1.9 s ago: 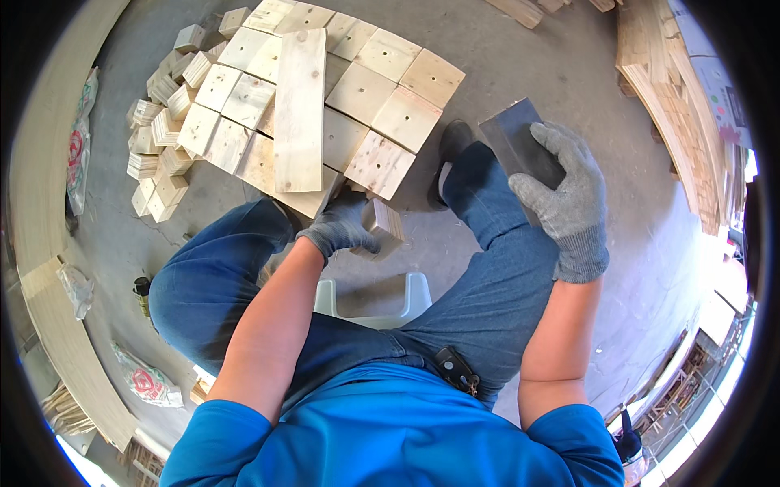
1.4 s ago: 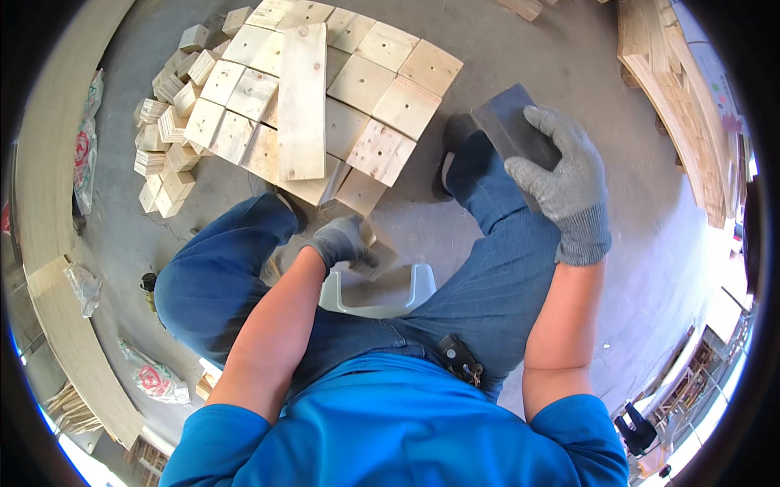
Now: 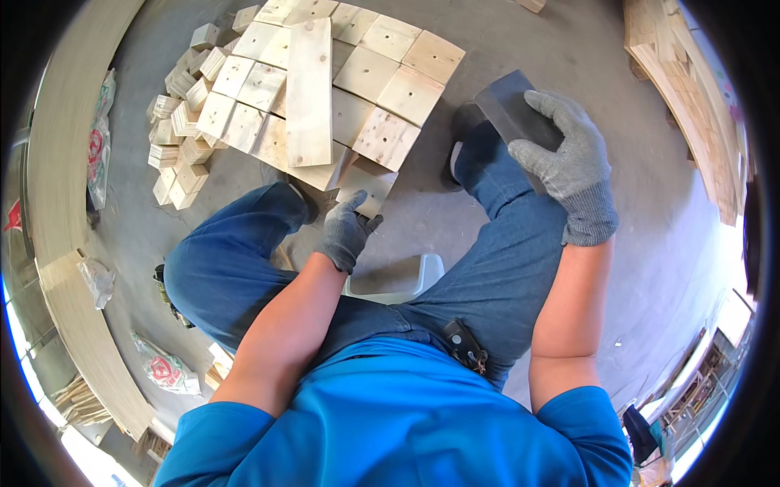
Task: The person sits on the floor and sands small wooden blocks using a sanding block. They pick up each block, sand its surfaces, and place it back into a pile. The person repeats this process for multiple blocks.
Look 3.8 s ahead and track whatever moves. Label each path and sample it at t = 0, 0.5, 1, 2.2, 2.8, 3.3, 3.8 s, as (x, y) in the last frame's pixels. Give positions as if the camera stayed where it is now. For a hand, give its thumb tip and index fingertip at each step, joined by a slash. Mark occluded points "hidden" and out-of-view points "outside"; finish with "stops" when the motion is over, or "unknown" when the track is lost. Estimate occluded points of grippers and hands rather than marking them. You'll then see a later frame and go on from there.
dark sanding block: (518, 116) (512, 117) (508, 116) (492, 97) (485, 95) stops
left hand: (360, 193)/(363, 190) (359, 189)/(363, 188) (361, 188)/(364, 187) (334, 191)/(336, 191) (322, 178)/(313, 165) (145, 146)/(143, 142) (178, 143)/(154, 151)
right hand: (517, 146)/(531, 99) (514, 147)/(525, 99) (509, 148)/(523, 98) (496, 123)/(509, 80) (488, 125)/(499, 80) (487, 128)/(495, 82) (492, 135)/(495, 83)

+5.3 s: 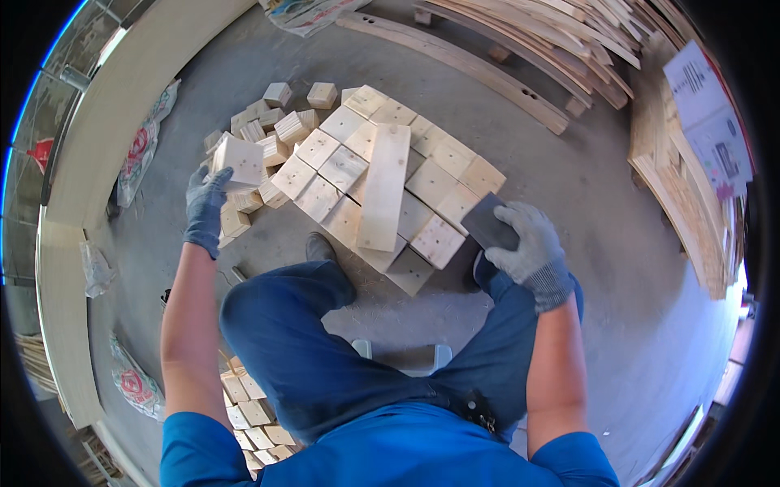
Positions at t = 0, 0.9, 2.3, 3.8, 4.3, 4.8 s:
dark sanding block: (491, 224) (502, 220) (493, 220) (409, 228) (386, 209) (389, 193)
layered plywood block: (239, 162) (371, 188) (379, 193) (390, 202) (384, 209) (385, 208)
left hand: (227, 170)/(213, 166) (383, 201)/(338, 176) (381, 227)/(358, 171) (398, 238)/(363, 183) (403, 239)/(374, 189) (404, 233)/(375, 187)
right hand: (496, 253)/(501, 212) (504, 247)/(513, 210) (497, 245)/(504, 207) (415, 259)/(416, 213) (389, 235)/(387, 196) (388, 216)/(391, 177)

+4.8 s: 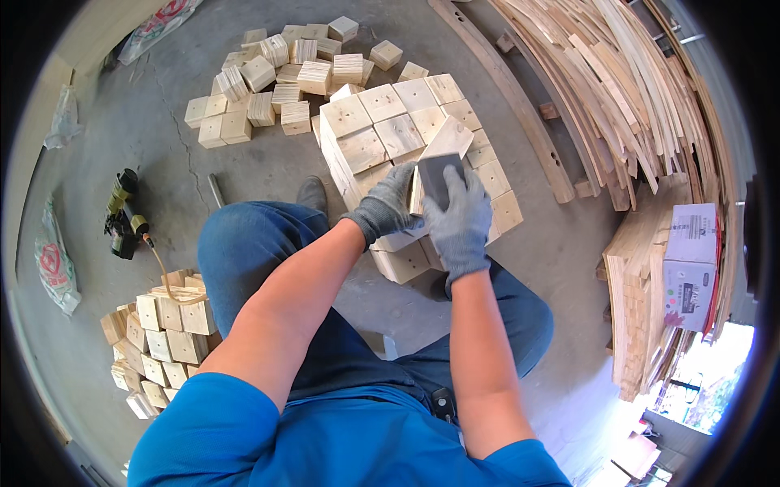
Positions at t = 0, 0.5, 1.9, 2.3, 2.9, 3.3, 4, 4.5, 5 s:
dark sanding block: (441, 181) (441, 184) (435, 176) (439, 218) (454, 172) (448, 209) (453, 211) (458, 163) (446, 209)
layered plywood block: (418, 191) (417, 193) (414, 191) (432, 183) (425, 190) (431, 183) (432, 188) (429, 190) (432, 184)
right hand: (428, 202)/(451, 169) (429, 202)/(452, 172) (422, 194)/(442, 161) (424, 238)/(447, 204) (442, 189)/(465, 162) (434, 226)/(456, 195) (436, 228)/(460, 197) (446, 178)/(466, 152) (431, 228)/(453, 196)

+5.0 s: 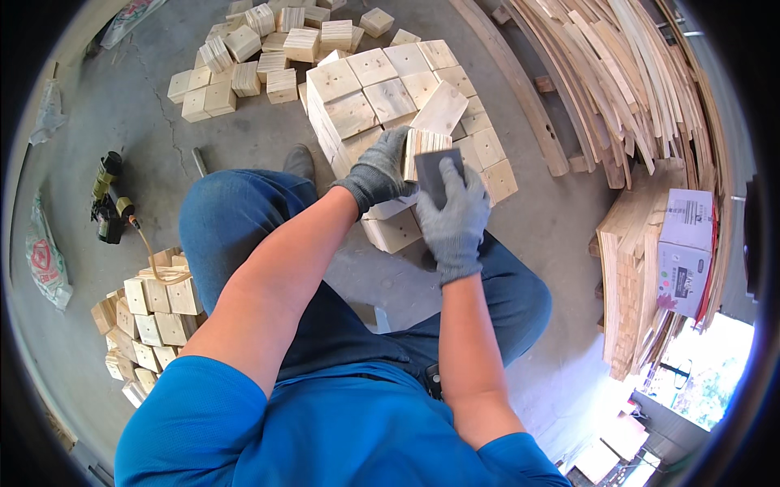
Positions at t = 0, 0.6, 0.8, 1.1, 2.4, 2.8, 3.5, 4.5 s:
dark sanding block: (440, 175) (442, 116) (440, 141) (430, 190) (448, 137) (455, 164) (455, 129) (458, 207)
right hand: (424, 195)/(447, 162) (431, 134)/(452, 106) (426, 160)/(448, 128) (416, 212)/(436, 177) (437, 154)/(457, 124) (438, 180)/(462, 149) (443, 144)/(464, 117) (439, 226)/(468, 196)

